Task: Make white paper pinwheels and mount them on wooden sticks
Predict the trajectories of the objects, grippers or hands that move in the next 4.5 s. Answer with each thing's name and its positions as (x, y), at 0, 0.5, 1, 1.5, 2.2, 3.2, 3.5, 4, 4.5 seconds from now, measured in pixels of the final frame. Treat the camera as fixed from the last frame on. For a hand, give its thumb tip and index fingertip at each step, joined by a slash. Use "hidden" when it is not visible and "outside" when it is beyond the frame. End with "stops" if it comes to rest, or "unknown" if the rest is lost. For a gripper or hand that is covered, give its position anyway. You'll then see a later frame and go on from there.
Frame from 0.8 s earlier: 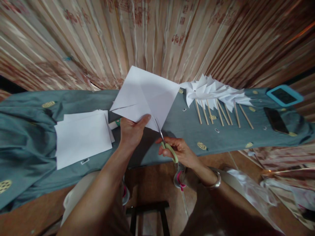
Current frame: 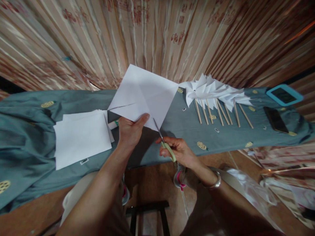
white paper square with diagonal slits: (144, 98) (144, 99) (144, 98) (144, 99) (144, 99) (155, 106) (158, 108) stops
left hand: (149, 114)/(146, 111) (150, 115)/(146, 113) (150, 115)/(147, 114) (150, 116)/(147, 115) (150, 116)/(147, 115) (158, 124)/(154, 121) (160, 126)/(157, 123) stops
right hand: (159, 153)/(155, 147) (158, 154)/(156, 146) (158, 154)/(157, 146) (159, 152)/(157, 146) (159, 152)/(157, 147) (160, 150)/(159, 141) (162, 149)/(161, 140) (163, 148)/(165, 144) (162, 148)/(163, 144)

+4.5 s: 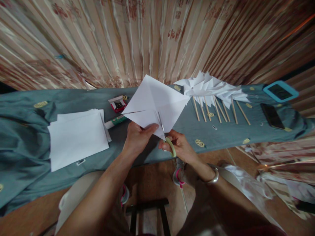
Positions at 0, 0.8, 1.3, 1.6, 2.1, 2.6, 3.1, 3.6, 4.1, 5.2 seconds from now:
white paper square with diagonal slits: (155, 106) (155, 106) (154, 106) (154, 105) (153, 105) (153, 105) (145, 103) (147, 107) (167, 127) (146, 107)
green-handled scissors: (165, 136) (165, 136) (165, 136) (165, 136) (165, 136) (165, 136) (166, 137) (190, 122) (195, 116) (172, 111)
left hand: (157, 125)/(154, 122) (157, 125)/(153, 123) (157, 125)/(154, 121) (157, 125)/(154, 120) (157, 125)/(154, 121) (157, 125)/(154, 122) (152, 119)/(148, 116) (149, 123)/(146, 119) (157, 137)/(159, 128) (148, 119)/(145, 117)
right hand: (159, 147)/(161, 142) (158, 147)/(159, 142) (157, 146)/(157, 141) (157, 146)/(157, 141) (157, 147)/(159, 143) (157, 147)/(158, 142) (162, 151)/(160, 137) (187, 130)/(181, 126) (190, 119)/(186, 120) (159, 117)/(162, 115)

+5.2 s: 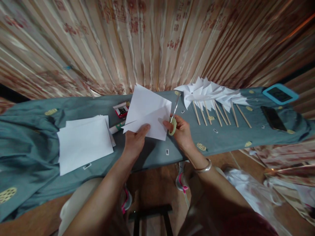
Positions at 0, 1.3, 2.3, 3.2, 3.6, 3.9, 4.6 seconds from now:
white paper square with diagonal slits: (149, 113) (144, 103) (151, 104) stops
green-handled scissors: (173, 117) (166, 140) (168, 142) stops
right hand: (161, 123)/(164, 120) (167, 152)/(158, 146) (167, 157)/(162, 147) stops

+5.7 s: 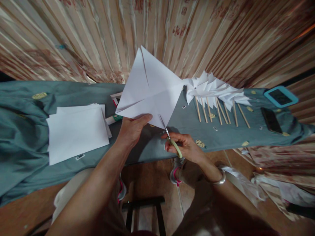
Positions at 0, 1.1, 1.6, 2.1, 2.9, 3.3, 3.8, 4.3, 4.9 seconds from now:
white paper square with diagonal slits: (151, 93) (150, 93) (149, 93) (149, 93) (151, 95) (156, 98) (158, 101) stops
left hand: (154, 115)/(147, 114) (154, 115)/(146, 111) (154, 114)/(148, 113) (155, 115)/(147, 107) (155, 115)/(149, 110) (158, 119)/(152, 114) (160, 121)/(154, 115) stops
right hand: (165, 150)/(161, 141) (165, 149)/(162, 141) (165, 149)/(163, 141) (164, 149)/(163, 141) (164, 149)/(161, 142) (164, 147)/(163, 143) (164, 145)/(165, 144) (164, 147)/(167, 146) (163, 147)/(167, 146)

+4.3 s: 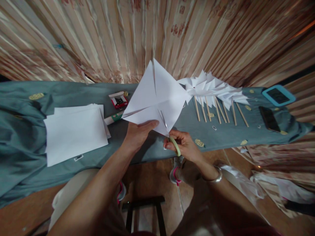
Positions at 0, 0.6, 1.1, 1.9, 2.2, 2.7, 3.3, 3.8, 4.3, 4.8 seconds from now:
white paper square with diagonal slits: (157, 101) (157, 101) (156, 101) (159, 103) (159, 104) (160, 105) (159, 107) (154, 108) (153, 99) (166, 116)
green-handled scissors: (169, 134) (169, 135) (169, 134) (169, 133) (169, 133) (169, 133) (169, 133) (167, 136) (200, 116) (193, 112)
left hand: (159, 121)/(155, 115) (159, 121)/(154, 114) (159, 121)/(154, 115) (160, 122)/(157, 118) (160, 123)/(157, 117) (160, 123)/(156, 115) (160, 123)/(154, 115) (157, 119)/(151, 114) (152, 116)/(148, 111) (160, 127)/(159, 120)
right hand: (163, 147)/(166, 146) (162, 147)/(167, 145) (163, 145)/(167, 145) (163, 145)/(170, 144) (162, 145)/(172, 144) (162, 145)/(169, 144) (162, 144)/(169, 145) (164, 148)/(162, 146) (191, 123)/(190, 120) (183, 119)/(185, 114)

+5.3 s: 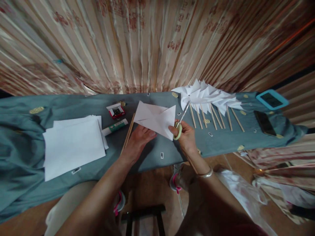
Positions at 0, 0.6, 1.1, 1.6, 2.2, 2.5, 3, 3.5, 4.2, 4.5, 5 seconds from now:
white paper square with diagonal slits: (156, 119) (139, 116) (133, 109) (137, 111) stops
green-handled scissors: (180, 123) (166, 134) (160, 143) stops
left hand: (155, 131)/(155, 123) (145, 125)/(140, 121) (141, 120)/(133, 112) (144, 122)/(136, 115) (144, 124)/(136, 119) (145, 124)/(137, 119) (145, 123)/(138, 118) (146, 124)/(138, 119) (145, 124)/(138, 119) (144, 125)/(138, 119) (144, 125)/(139, 122)
right hand: (168, 127)/(172, 123) (160, 141)/(159, 139) (158, 156)/(155, 151) (157, 155)/(154, 151) (157, 157)/(154, 152) (157, 157)/(154, 152) (158, 158)/(152, 151) (157, 157)/(152, 151) stops

